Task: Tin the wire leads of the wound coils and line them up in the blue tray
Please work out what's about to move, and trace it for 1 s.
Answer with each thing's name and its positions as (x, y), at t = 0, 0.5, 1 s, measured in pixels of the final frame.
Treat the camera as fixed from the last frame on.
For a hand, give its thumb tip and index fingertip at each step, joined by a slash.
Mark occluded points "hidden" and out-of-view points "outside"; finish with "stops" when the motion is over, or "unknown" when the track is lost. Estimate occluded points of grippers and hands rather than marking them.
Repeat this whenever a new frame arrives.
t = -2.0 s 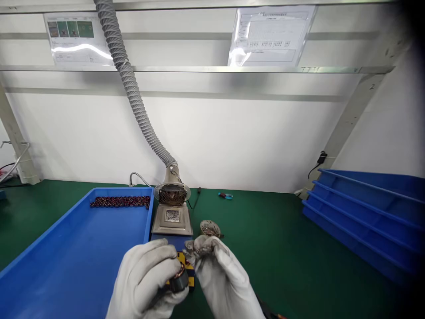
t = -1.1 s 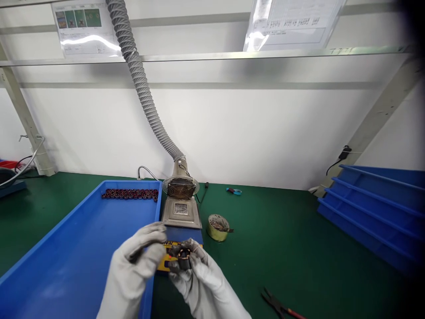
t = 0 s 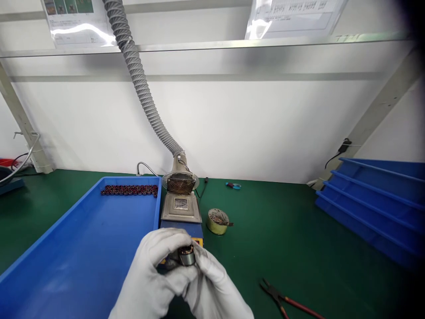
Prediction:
wound copper coil with dark core: (187, 255) (183, 266) (186, 266)
left hand: (188, 269)/(190, 243) (159, 246)/(158, 247) (162, 249)/(158, 253)
right hand: (197, 254)/(185, 243) (187, 244)/(183, 245) (188, 239)/(185, 245)

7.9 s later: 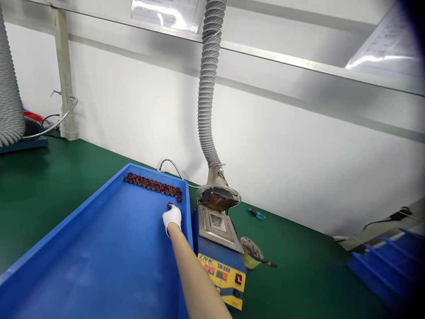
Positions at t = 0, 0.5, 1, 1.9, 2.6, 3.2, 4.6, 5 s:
right hand: (162, 208)/(165, 205) (174, 250)/(171, 233) outside outside outside outside outside/(308, 298) outside/(293, 296)

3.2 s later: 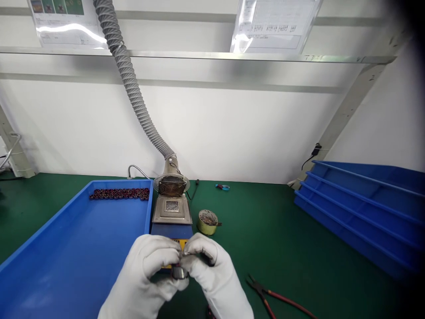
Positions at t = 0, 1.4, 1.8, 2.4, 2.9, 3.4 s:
wound copper coil with dark core: (179, 269) (174, 259) (172, 260) (167, 259) (174, 257) (175, 261)
left hand: (177, 267)/(182, 264) (168, 261)/(172, 253) (170, 261)/(174, 250) (164, 259)/(169, 246) (160, 264)/(167, 259) (161, 265)/(169, 260)
right hand: (181, 257)/(187, 267) (174, 257)/(173, 237) (176, 256)/(176, 240) (173, 251)/(167, 244) (180, 247)/(172, 244) (180, 249)/(173, 244)

